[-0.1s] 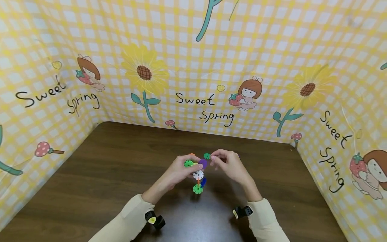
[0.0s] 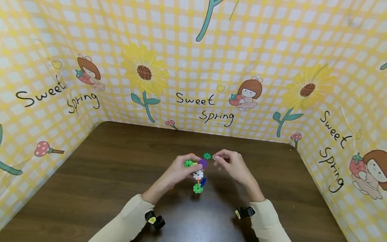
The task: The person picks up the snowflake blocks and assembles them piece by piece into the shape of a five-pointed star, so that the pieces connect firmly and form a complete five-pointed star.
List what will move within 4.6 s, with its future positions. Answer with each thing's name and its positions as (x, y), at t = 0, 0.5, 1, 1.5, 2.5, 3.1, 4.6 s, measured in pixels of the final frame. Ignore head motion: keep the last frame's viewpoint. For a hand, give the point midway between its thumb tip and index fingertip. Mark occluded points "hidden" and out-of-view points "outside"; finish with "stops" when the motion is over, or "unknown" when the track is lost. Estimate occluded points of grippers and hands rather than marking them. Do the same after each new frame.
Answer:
purple snowflake disc: (203, 163) (202, 164) (201, 164) (200, 165) (202, 173) stops
green and yellow snowflake piece: hidden (232, 170) (232, 170) (231, 168) (219, 158) (213, 161) (210, 164)
right hand: (208, 158) (226, 163) (228, 167) (226, 168) (210, 157) (204, 159) (203, 162)

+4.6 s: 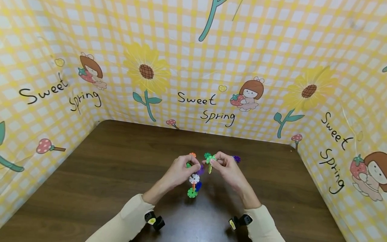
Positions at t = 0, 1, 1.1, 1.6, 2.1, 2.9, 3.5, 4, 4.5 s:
purple snowflake disc: (200, 171) (196, 178) (196, 178) (193, 175) (192, 174) (194, 174) (197, 171) stops
green and yellow snowflake piece: (211, 163) (205, 166) (205, 166) (198, 161) (197, 160) (199, 160) stops
light green snowflake disc: hidden hidden hidden hidden (217, 160) (214, 161) (209, 166) stops
left hand: (194, 166) (197, 170) (196, 170) (191, 166) (189, 161) (193, 165) (193, 159) stops
right hand: (204, 161) (198, 161) (199, 158) (207, 153) (210, 159) (209, 162) (204, 167) stops

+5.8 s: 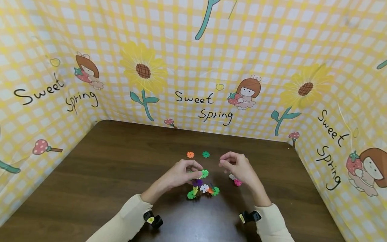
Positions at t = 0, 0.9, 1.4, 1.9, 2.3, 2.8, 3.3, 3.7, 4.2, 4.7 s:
white, pink and green snowflake piece: (235, 180) (234, 179) (224, 175) (215, 175) (213, 175) (212, 173) (212, 170) (212, 166) stops
right hand: (213, 161) (224, 176) (215, 173) (210, 174) (208, 174) (207, 170) (205, 169) (202, 167) (204, 165) (206, 168)

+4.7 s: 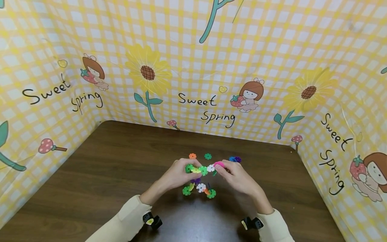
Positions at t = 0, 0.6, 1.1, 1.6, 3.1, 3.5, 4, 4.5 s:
multicolored snowflake block assembly: (200, 183) (198, 185) (198, 187) (197, 190) (194, 187) (196, 187) (196, 187) (198, 185)
purple snowflake disc: (197, 181) (195, 183) (194, 186) (192, 190) (189, 188) (192, 188) (192, 187) (195, 186)
green and yellow snowflake piece: (192, 169) (193, 170) (193, 173) hidden (182, 180) stops
light green snowflake disc: (204, 171) (204, 174) (203, 174) (197, 176) stops
white, pink and green snowflake piece: (215, 167) (214, 166) (212, 166) (204, 167) (199, 163) stops
dark green snowflake disc: (208, 156) (208, 156) (208, 156) (208, 156) (211, 165) (210, 170) (208, 167) (209, 171)
left hand: (197, 172) (197, 175) (198, 174) (196, 173) (191, 165) stops

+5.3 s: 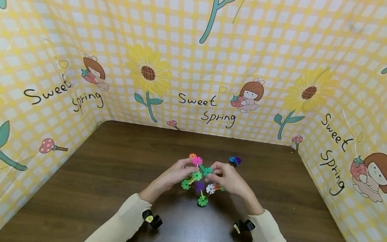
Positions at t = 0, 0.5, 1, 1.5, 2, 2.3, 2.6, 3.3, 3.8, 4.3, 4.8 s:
purple snowflake disc: (200, 186) (203, 184) (204, 186) (205, 189) (202, 191) (201, 191) (201, 192) (199, 194) (198, 194) (197, 192) (200, 191)
green and yellow snowflake piece: (188, 184) (191, 186) (192, 189) (195, 193) (190, 195) (189, 196) (189, 197) (186, 196) stops
light green snowflake disc: (197, 176) (198, 176) (199, 178) (199, 183) (195, 184) (195, 185) (194, 185) (193, 186) (191, 185) (191, 183) (193, 183)
white, pink and green snowflake piece: (197, 163) (196, 164) (195, 165) (193, 169) (190, 171) stops
dark green snowflake disc: (207, 171) (208, 170) (207, 171) (206, 172) (203, 174) (202, 175) (202, 174) (202, 177) (200, 177) (201, 175) (202, 174)
blue and purple snowflake piece: (235, 160) (235, 160) (235, 160) (235, 160) (235, 160) (234, 159) (232, 159) (218, 167) (212, 172) stops
left hand: (193, 164) (195, 166) (196, 168) (199, 173) (195, 175) (194, 176) (193, 175) (193, 177) (192, 176) (192, 175) (193, 174)
right hand: (202, 174) (202, 172) (201, 173) (202, 170) (226, 153) (226, 155) (225, 159) (208, 165) (203, 170) stops

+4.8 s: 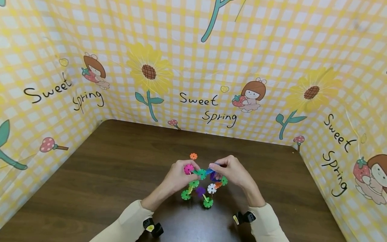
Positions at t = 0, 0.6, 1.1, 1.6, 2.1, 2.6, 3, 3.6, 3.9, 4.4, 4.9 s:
multicolored snowflake block assembly: (202, 188) (202, 188) (198, 191) (194, 194) (192, 196) (192, 194) (194, 193) (196, 191) (198, 192) (199, 190) (200, 188)
purple snowflake disc: (201, 192) (202, 193) (200, 198) (195, 202) (191, 205) (191, 204) (193, 202) (196, 200) (197, 201) (199, 198) (201, 195)
green and yellow snowflake piece: (187, 194) (190, 199) (191, 212) (184, 212) (178, 212) (179, 211) (181, 210) (184, 206) (185, 205) (186, 203) (189, 199)
light green snowflake disc: (194, 183) (193, 188) (191, 196) (184, 198) (180, 198) (180, 197) (182, 195) (185, 193) (188, 192) (189, 191) (190, 189)
white, pink and green snowflake piece: (189, 169) (189, 173) (182, 191) (175, 193) (176, 192) (173, 191) (175, 189) (182, 187) (183, 187) (185, 185) (186, 184)
dark green snowflake disc: (203, 174) (200, 175) (194, 186) (187, 188) (184, 188) (183, 186) (185, 184) (189, 183) (191, 182) (192, 181) (193, 180)
blue and purple snowflake piece: (213, 173) (210, 171) (202, 174) (194, 175) (191, 177) (190, 175) (193, 173) (197, 170) stops
orange snowflake disc: (193, 156) (193, 156) (193, 156) (193, 156) (193, 158) (198, 166) (201, 173) (206, 179) stops
left hand: (194, 174) (196, 174) (193, 174) (188, 176) (183, 175) (185, 176) (189, 175) (193, 173) (195, 173) (195, 170) (194, 169)
right hand: (204, 168) (200, 168) (193, 160) (190, 154) (186, 159) (190, 166) (193, 173) (199, 178) (200, 179) stops

